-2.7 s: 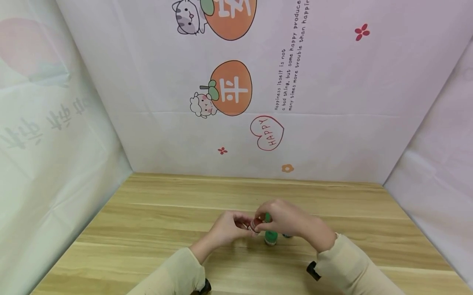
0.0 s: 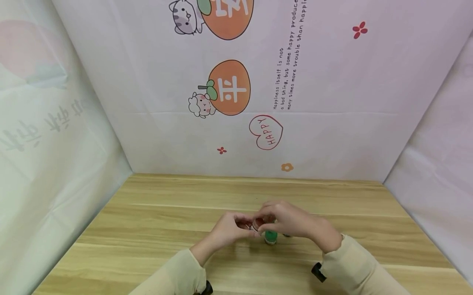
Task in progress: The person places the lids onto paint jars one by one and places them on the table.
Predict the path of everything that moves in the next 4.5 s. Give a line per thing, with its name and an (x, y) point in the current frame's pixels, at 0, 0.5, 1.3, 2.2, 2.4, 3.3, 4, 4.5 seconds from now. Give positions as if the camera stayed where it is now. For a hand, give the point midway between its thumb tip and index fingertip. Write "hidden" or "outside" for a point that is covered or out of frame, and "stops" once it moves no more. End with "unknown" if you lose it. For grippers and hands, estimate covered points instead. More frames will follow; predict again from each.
small jar of brown paint: (253, 228) (254, 229) (252, 226) (254, 228) (254, 227) (257, 224) (281, 227) (299, 242)
brown paint jar lid: (259, 224) (259, 226) (256, 222) (258, 224) (258, 222) (261, 221) (283, 223) (300, 238)
left hand: (263, 228) (262, 230) (259, 227) (263, 228) (262, 227) (265, 223) (256, 216) (249, 215)
right hand: (260, 226) (260, 230) (256, 225) (259, 228) (259, 225) (262, 223) (282, 228) (299, 245)

